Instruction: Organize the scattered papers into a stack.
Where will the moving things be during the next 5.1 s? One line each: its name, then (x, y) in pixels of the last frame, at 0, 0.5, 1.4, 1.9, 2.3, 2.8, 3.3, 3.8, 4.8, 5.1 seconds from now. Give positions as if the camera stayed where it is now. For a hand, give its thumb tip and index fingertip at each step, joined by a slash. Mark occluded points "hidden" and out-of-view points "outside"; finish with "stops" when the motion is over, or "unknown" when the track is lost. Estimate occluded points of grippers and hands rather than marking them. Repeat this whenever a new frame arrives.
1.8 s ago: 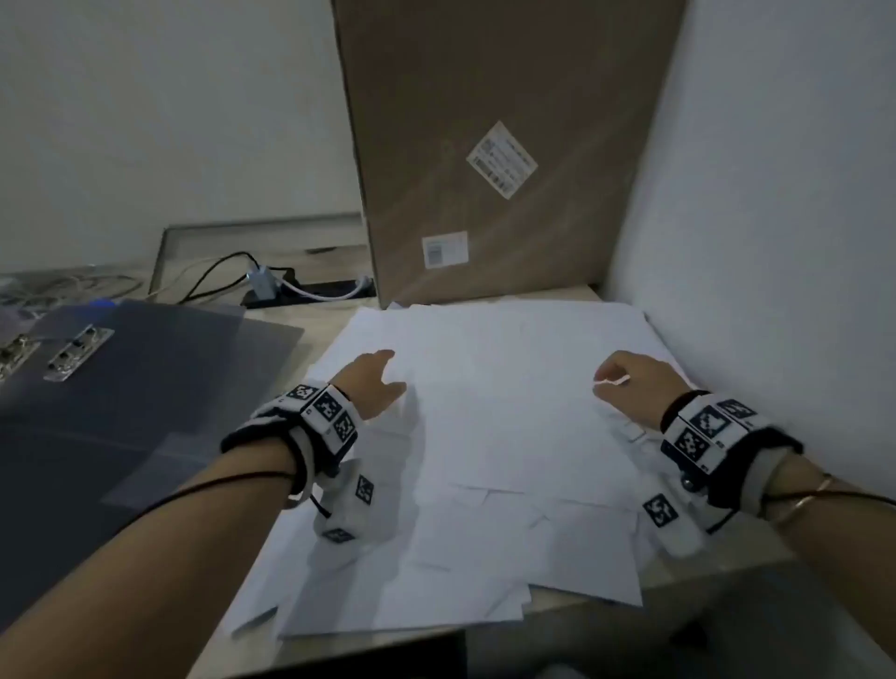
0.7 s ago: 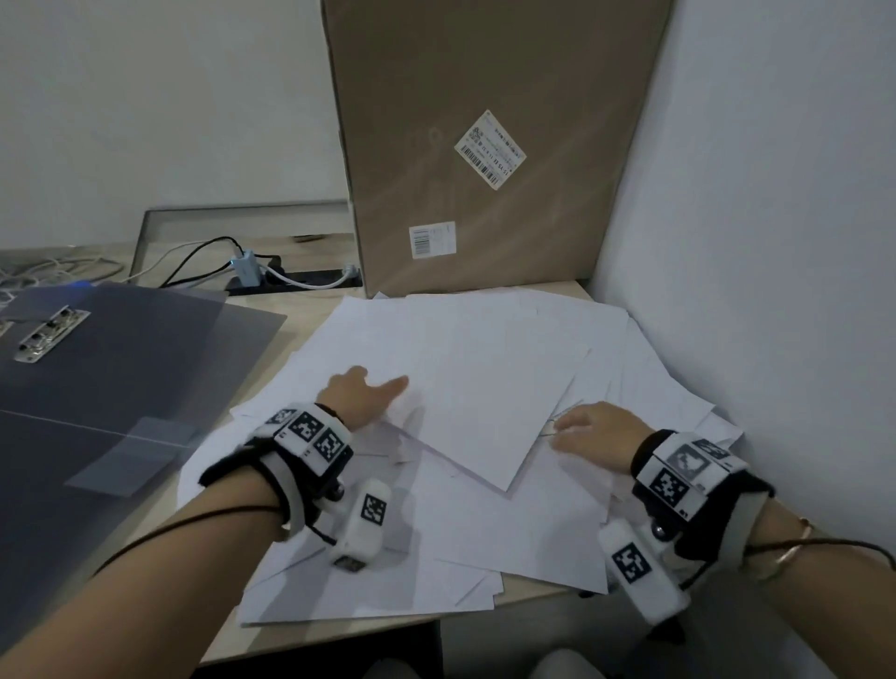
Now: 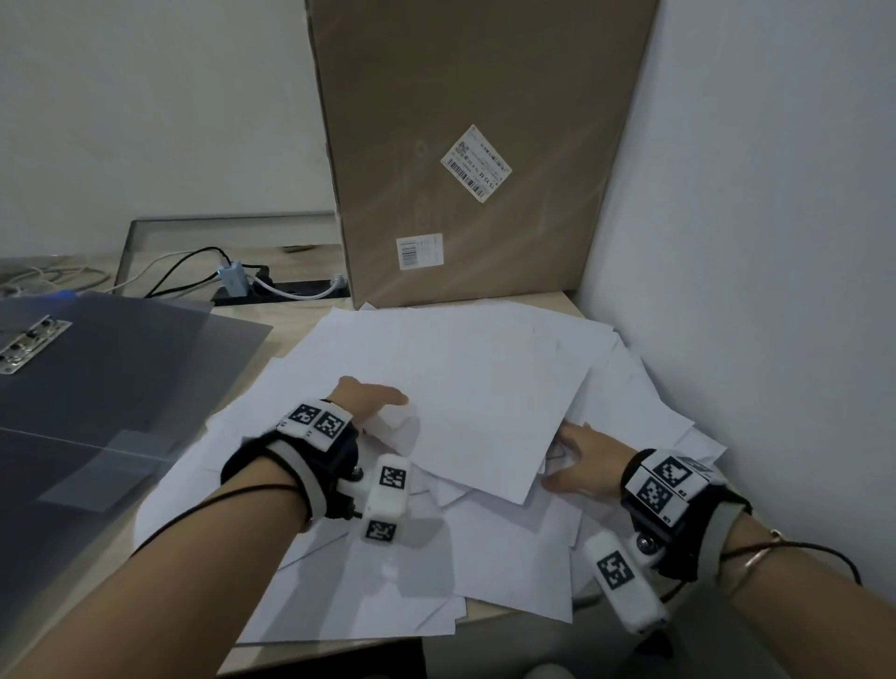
stack of white paper: (476, 395) (455, 408) (456, 432) (479, 246) (467, 304) (467, 325) (470, 317) (417, 355) (414, 382) (409, 383)
left hand: (411, 401)/(365, 394) (379, 426)/(369, 413) (374, 474)/(383, 458) (391, 309)/(386, 285) (413, 307)/(375, 261) (427, 326)/(399, 289) (427, 380)/(415, 365) (372, 407)/(358, 410) (376, 427)/(368, 426) (373, 428)/(369, 426)
right hand: (540, 484)/(532, 442) (559, 456)/(550, 438) (548, 446)/(541, 418) (571, 336)/(569, 300) (528, 344)/(543, 317) (504, 369)/(533, 337) (517, 407)/(517, 393) (588, 429)/(589, 409) (538, 385)/(543, 398) (512, 372)/(523, 390)

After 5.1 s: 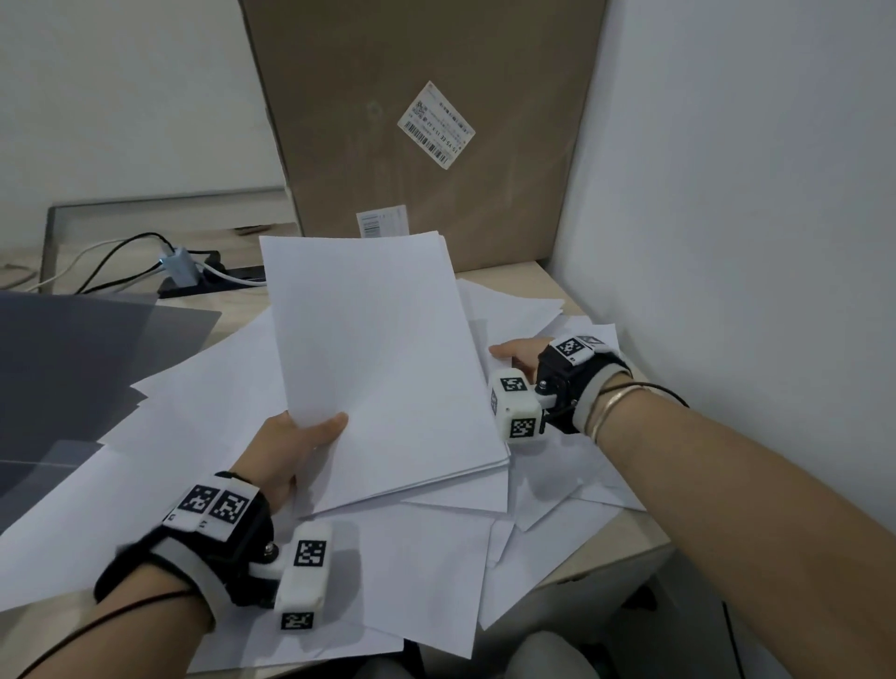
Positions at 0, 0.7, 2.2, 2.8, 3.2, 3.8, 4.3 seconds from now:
stack of white paper: (381, 367) (372, 365) (377, 441) (342, 434) (391, 431) (443, 428) (418, 268)
left hand: (345, 418)/(341, 416) (343, 412)/(334, 410) (316, 483)/(312, 472) (263, 476)/(265, 473) (319, 435)/(313, 430) (395, 440)/(372, 412) (351, 311)/(350, 285)
right hand: (488, 347)/(501, 366) (508, 425)/(500, 406) (535, 424)/(536, 440) (555, 425)/(552, 412) (552, 421)/(539, 413) (523, 434)/(538, 387) (530, 312)/(539, 263)

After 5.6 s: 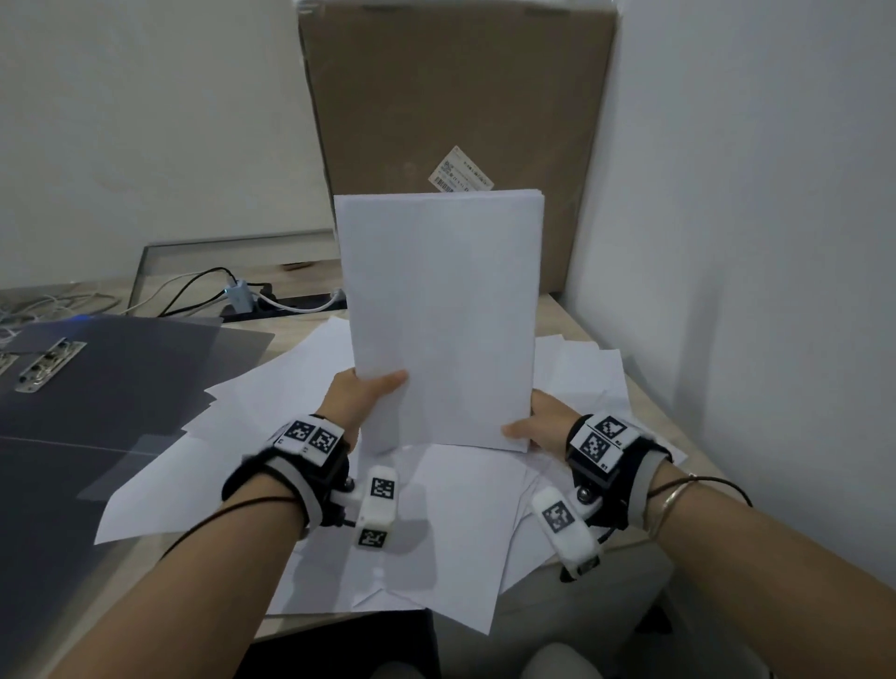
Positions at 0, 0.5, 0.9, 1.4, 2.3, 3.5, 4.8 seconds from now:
stack of white paper: (442, 322) (431, 359) (421, 392) (407, 390) (407, 398) (468, 421) (484, 327)
left hand: (411, 376)/(397, 374) (393, 400)/(388, 400) (384, 428)/(378, 434) (382, 425)/(371, 427) (379, 428)/(370, 439) (388, 399)/(412, 424) (434, 298)/(431, 276)
right hand: (497, 431)/(500, 407) (602, 425)/(614, 400) (565, 437)/(578, 409) (589, 444)/(588, 442) (541, 422)/(568, 430) (599, 388)/(592, 376) (530, 315)/(544, 288)

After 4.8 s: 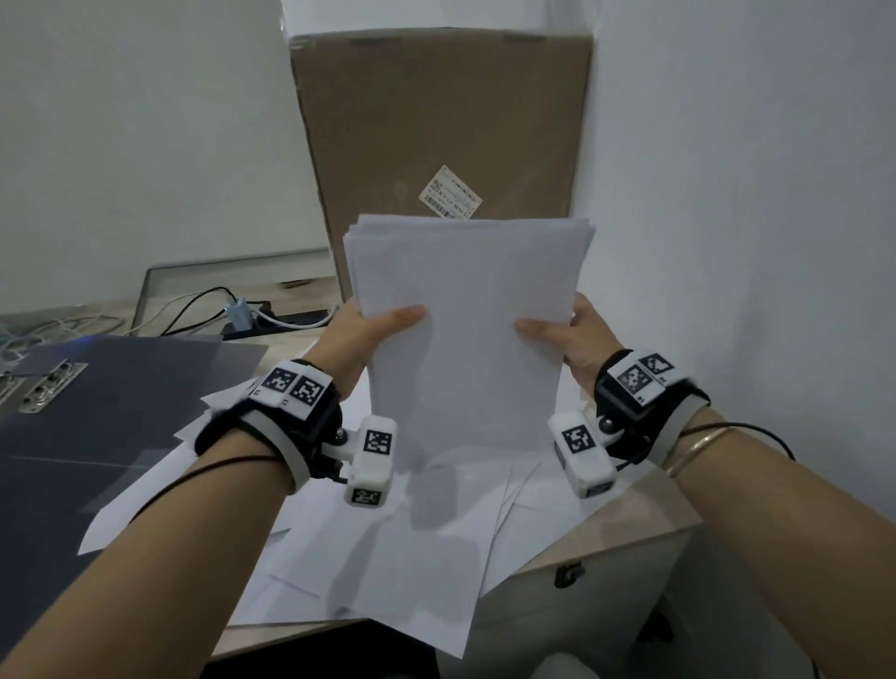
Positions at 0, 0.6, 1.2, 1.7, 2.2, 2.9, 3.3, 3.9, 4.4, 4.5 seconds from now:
stack of white paper: (466, 336) (457, 337) (534, 351) (545, 384) (557, 385) stops
bunch of white paper sheets: (283, 413) (283, 413) (283, 413) (283, 413) (283, 413) (340, 421) (339, 428) (336, 413) (329, 386) (325, 386)
left hand: (420, 310)/(417, 289) (424, 380)/(415, 372) (463, 401)/(462, 391) (345, 432)/(340, 417) (329, 470)/(284, 460) (310, 462)/(288, 448) (337, 485)/(298, 463) (315, 446)/(303, 440) (313, 404)/(317, 411) (302, 411)/(304, 419)
right hand: (513, 324)/(528, 298) (515, 420)/(518, 395) (623, 404)/(611, 392) (604, 401)/(629, 399) (478, 499)/(504, 453) (515, 505)/(522, 454) (516, 507)/(530, 452) (455, 484)/(472, 431) (458, 497)/(462, 438) (458, 496)/(460, 440)

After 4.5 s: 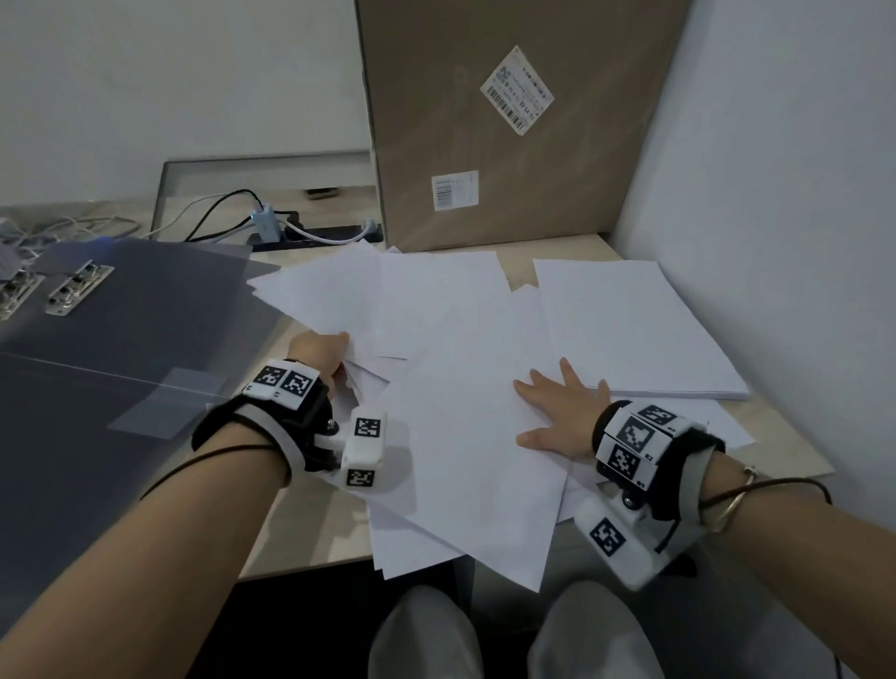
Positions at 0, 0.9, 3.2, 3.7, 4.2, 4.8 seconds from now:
bunch of white paper sheets: (381, 308) (365, 344) (288, 314) (228, 188) (332, 232) (367, 334)
left hand: (342, 336)/(346, 344) (331, 399)/(330, 386) (251, 377)/(256, 374) (239, 296)/(230, 293) (311, 328)/(307, 329) (312, 382)/(321, 374)
right hand: (515, 438)/(516, 379) (504, 444)/(509, 374) (530, 454)/(537, 408) (535, 431)/(537, 412) (667, 293)/(547, 332) (588, 356)/(577, 356)

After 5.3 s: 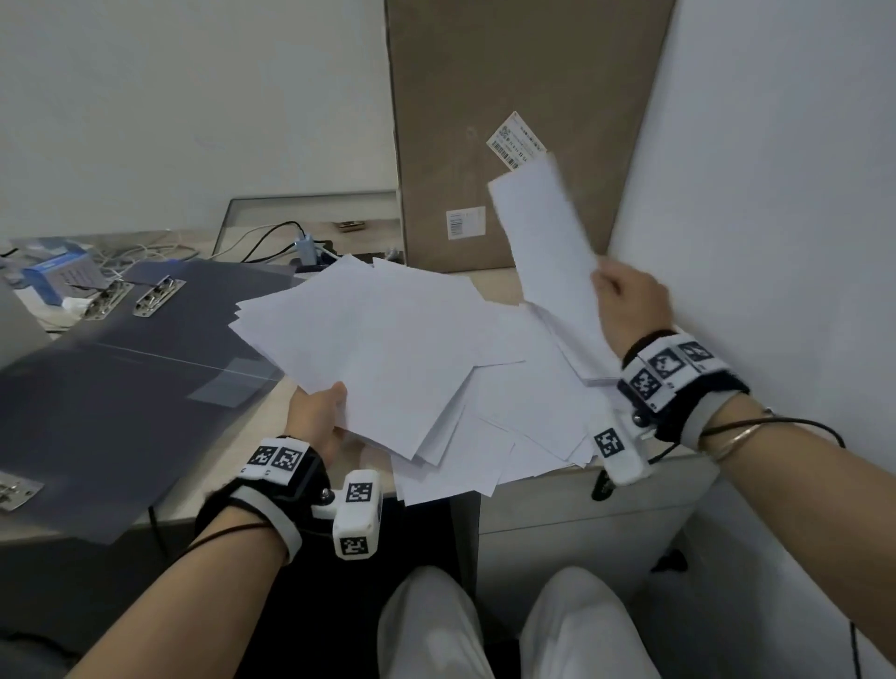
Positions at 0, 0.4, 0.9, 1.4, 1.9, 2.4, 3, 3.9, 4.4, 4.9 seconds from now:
bunch of white paper sheets: (378, 347) (384, 369) (389, 345) (401, 337) (337, 359) (407, 386) (431, 318) (427, 314) (424, 313) (418, 328)
left hand: (344, 393)/(347, 381) (377, 351)/(419, 385) (341, 405)/(337, 387) (332, 393)/(330, 379) (322, 405)/(323, 402) (371, 370)/(387, 384) (340, 344)/(348, 329) (342, 293)/(341, 274) (336, 302)/(333, 291) (350, 314)/(345, 295)
right hand: (601, 275)/(590, 267) (430, 385)/(424, 400) (520, 358)/(517, 349) (557, 322)/(548, 336) (586, 309)/(595, 310) (462, 408)/(464, 413) (524, 321)/(540, 305) (536, 291)/(548, 262) (508, 321)/(510, 307) (492, 324)/(500, 307)

